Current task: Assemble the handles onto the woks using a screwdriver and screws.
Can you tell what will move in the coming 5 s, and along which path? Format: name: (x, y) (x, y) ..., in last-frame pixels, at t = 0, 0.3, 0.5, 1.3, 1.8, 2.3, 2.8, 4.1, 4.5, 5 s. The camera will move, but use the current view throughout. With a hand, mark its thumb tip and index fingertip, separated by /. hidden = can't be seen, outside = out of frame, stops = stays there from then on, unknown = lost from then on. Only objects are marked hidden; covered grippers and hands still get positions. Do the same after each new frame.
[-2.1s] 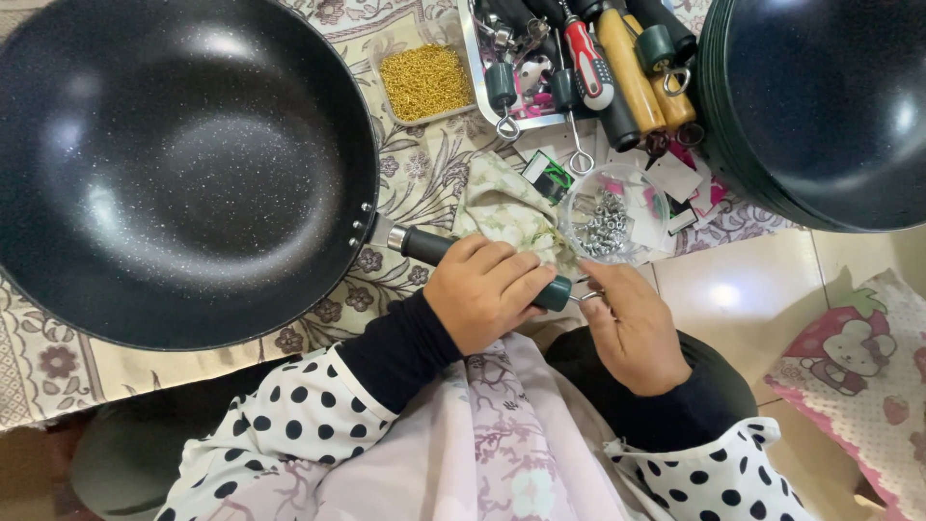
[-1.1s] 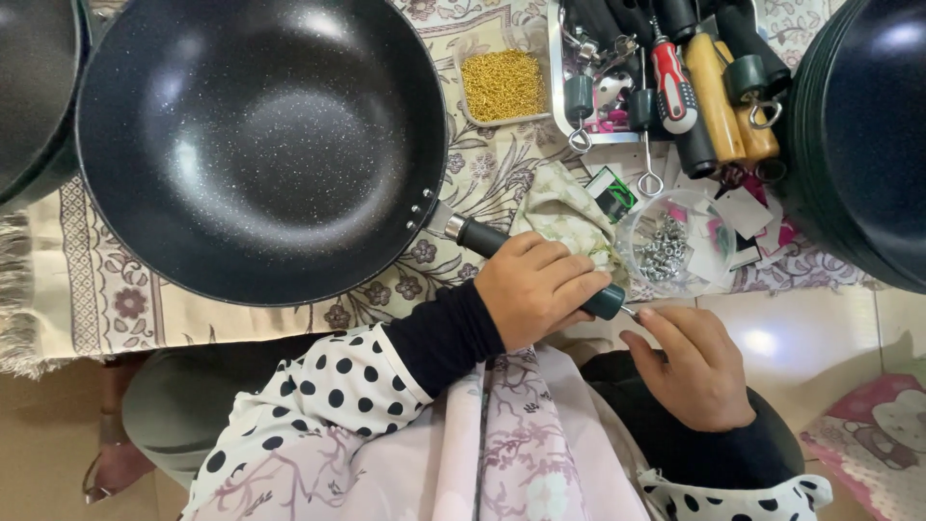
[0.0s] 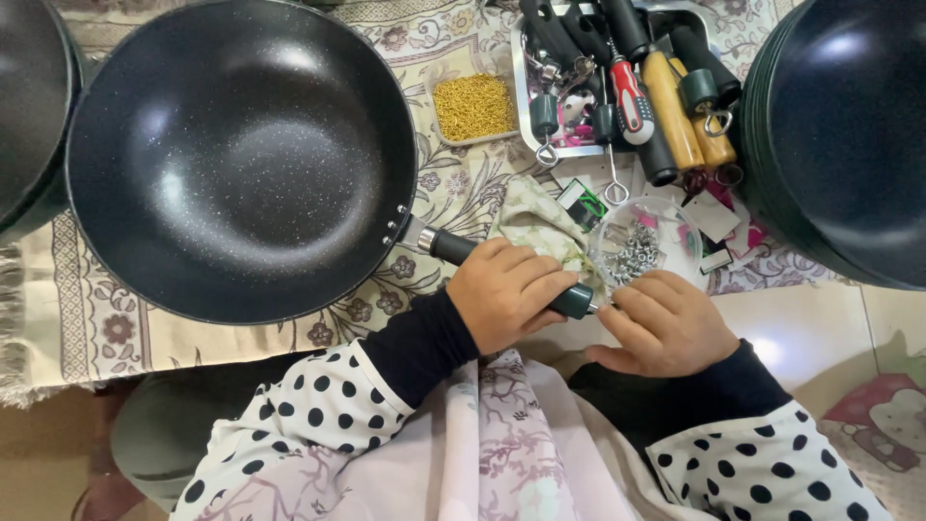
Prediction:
black speckled wok with handle: (242, 159) (246, 158) (242, 156) (239, 159) (237, 164) (254, 171) (269, 195) (251, 213) (245, 216) (242, 218)
metal ring bolt: (603, 310) (607, 311) (603, 313) (602, 303) (601, 308) (618, 318) (641, 319) (642, 298) stops
left hand: (576, 315)/(574, 274) (576, 310)/(576, 272) (571, 311)/(573, 272) (574, 309)/(574, 267) (485, 268)/(477, 210) (403, 264)/(415, 200) (436, 299)/(455, 217) (590, 306)/(600, 265) (585, 309)/(593, 271) (582, 305)/(594, 264)
right hand: (587, 353)/(599, 310) (615, 302)/(607, 312) (610, 283)/(605, 326) (576, 323)/(592, 271) (566, 312)/(582, 275) (581, 322)/(592, 279) (603, 324)/(613, 283) (646, 310)/(648, 293) (642, 294)/(633, 292) (637, 304)/(638, 282)

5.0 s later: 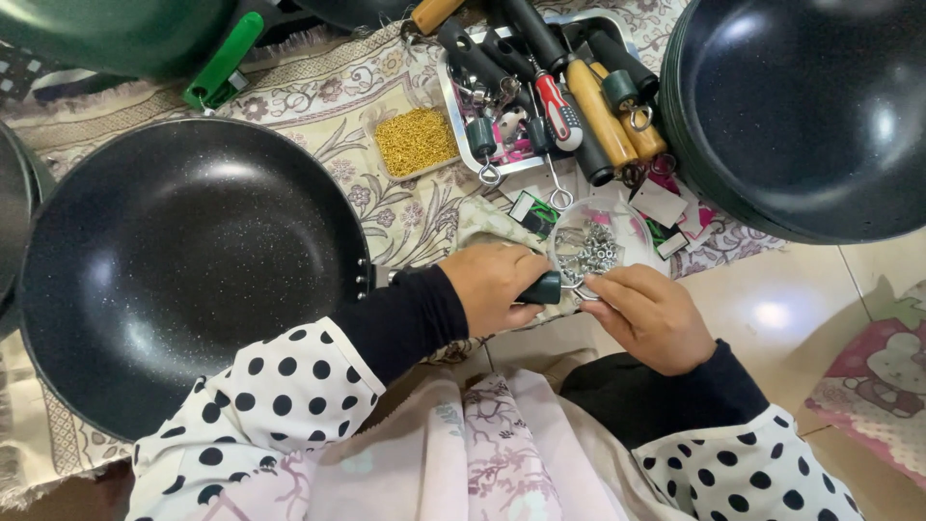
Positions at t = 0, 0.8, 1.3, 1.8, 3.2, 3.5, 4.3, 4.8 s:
black speckled wok with handle: (194, 281) (192, 280) (190, 287) (194, 282) (250, 244) (254, 244) (245, 246) (244, 246)
metal ring bolt: (586, 289) (578, 290) (576, 290) (574, 290) (618, 296) (611, 287) (619, 281) (610, 286)
left hand: (542, 308)/(546, 267) (541, 310)/(549, 269) (538, 309)/(545, 270) (538, 309)/(543, 270) (471, 292)/(468, 263) (473, 285)/(480, 254) (463, 283)/(467, 253) (466, 284)/(467, 254)
right hand: (588, 299)/(584, 278) (585, 288)/(578, 293) (581, 297)/(576, 281) (574, 301)/(573, 276) (600, 311)/(596, 269) (609, 292)/(598, 264) (612, 292)/(611, 265) (613, 254)/(613, 299)

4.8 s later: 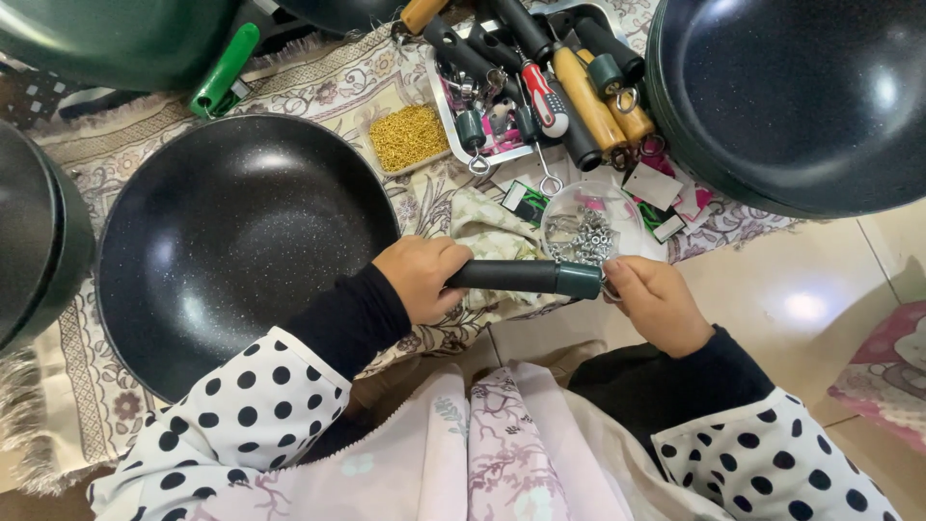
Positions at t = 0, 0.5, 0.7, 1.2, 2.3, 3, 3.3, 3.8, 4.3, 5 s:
black speckled wok with handle: (249, 260) (248, 263) (247, 262) (244, 263) (214, 264) (205, 269) stops
metal ring bolt: (611, 285) (618, 282) (610, 287) (612, 290) (574, 285) (565, 293) stops
left hand: (467, 289)/(466, 258) (467, 291)/(463, 264) (467, 295)/(465, 267) (466, 293)/(463, 263) (537, 307)/(538, 268) (522, 308)/(532, 265) (518, 310)/(531, 263) (517, 310)/(528, 264) stops
right hand: (611, 253)/(614, 299) (611, 294)/(609, 260) (608, 293)/(602, 272) (612, 291)/(606, 274) (571, 282)/(560, 277) (568, 274)/(569, 306) (560, 306)/(563, 271) (563, 284)/(570, 319) (571, 299)/(562, 273) (560, 305)/(557, 268)

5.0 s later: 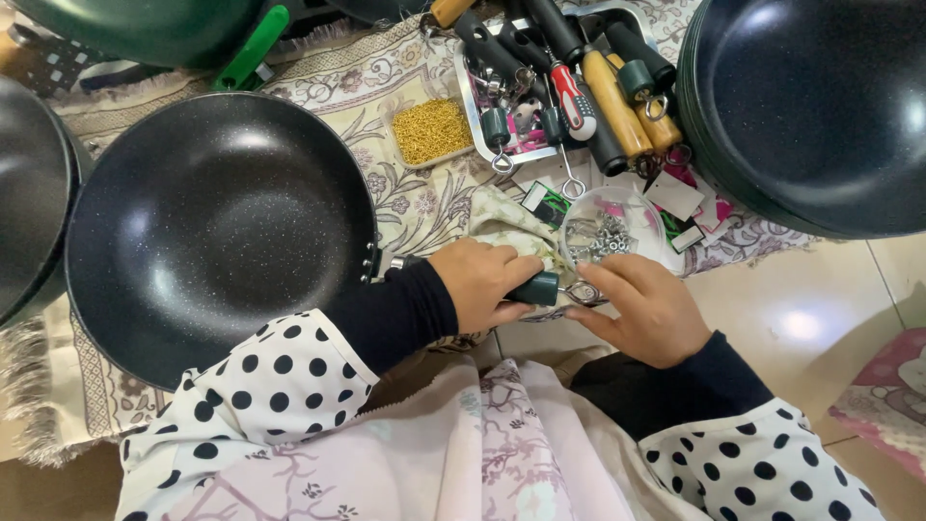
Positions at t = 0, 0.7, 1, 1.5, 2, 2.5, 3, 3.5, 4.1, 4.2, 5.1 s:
right hand: (576, 303)/(577, 266) (576, 309)/(581, 266) (582, 297)/(576, 274) (577, 284)/(592, 325) (577, 307)/(579, 293) (578, 309)/(574, 280) (579, 294)/(578, 320) (579, 309)/(581, 300) (580, 305)/(578, 293) (578, 300)/(577, 309) (573, 299)/(580, 322)

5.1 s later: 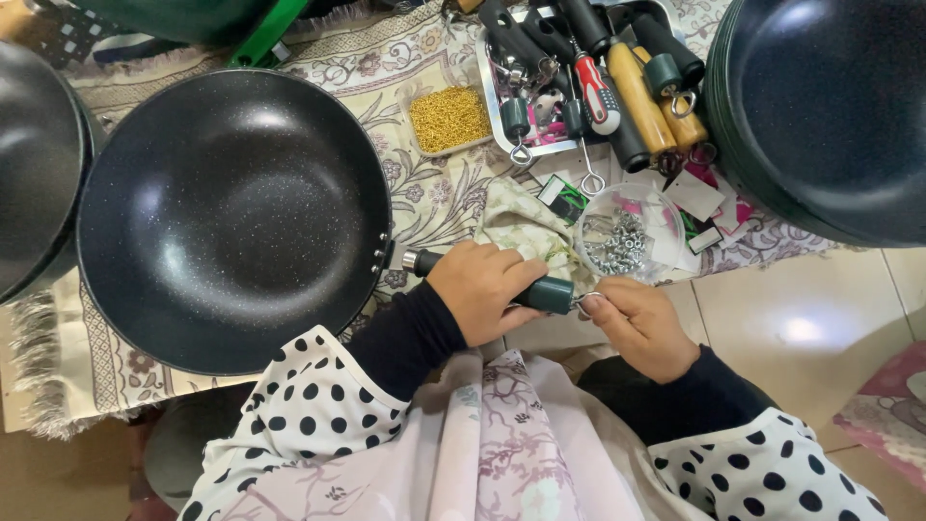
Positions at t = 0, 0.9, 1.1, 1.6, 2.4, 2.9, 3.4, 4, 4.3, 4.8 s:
right hand: (588, 298)/(593, 321) (582, 315)/(588, 279) (591, 315)/(593, 286) (587, 320)/(592, 284) (582, 326)/(589, 287) (589, 330)/(606, 276) (585, 300)/(589, 322) (586, 312)/(589, 305) (586, 319)/(591, 279) (579, 312)/(576, 296)

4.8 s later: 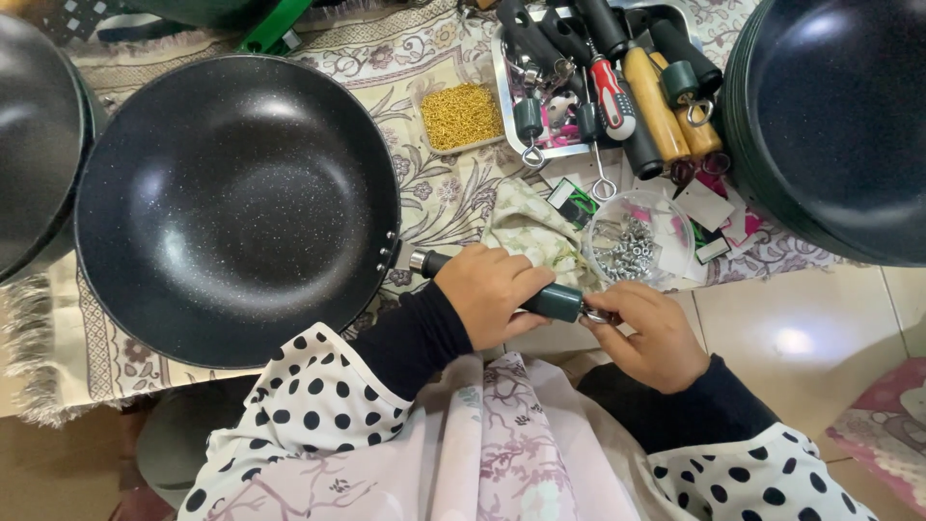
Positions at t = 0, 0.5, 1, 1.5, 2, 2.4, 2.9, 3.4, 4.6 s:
right hand: (588, 314)/(586, 297) (584, 326)/(595, 285) (604, 304)/(593, 321) (594, 316)/(593, 294) (590, 311)/(596, 287) (590, 319)/(594, 306) (586, 319)/(587, 298) (590, 308)/(580, 309) (583, 318)/(586, 301)

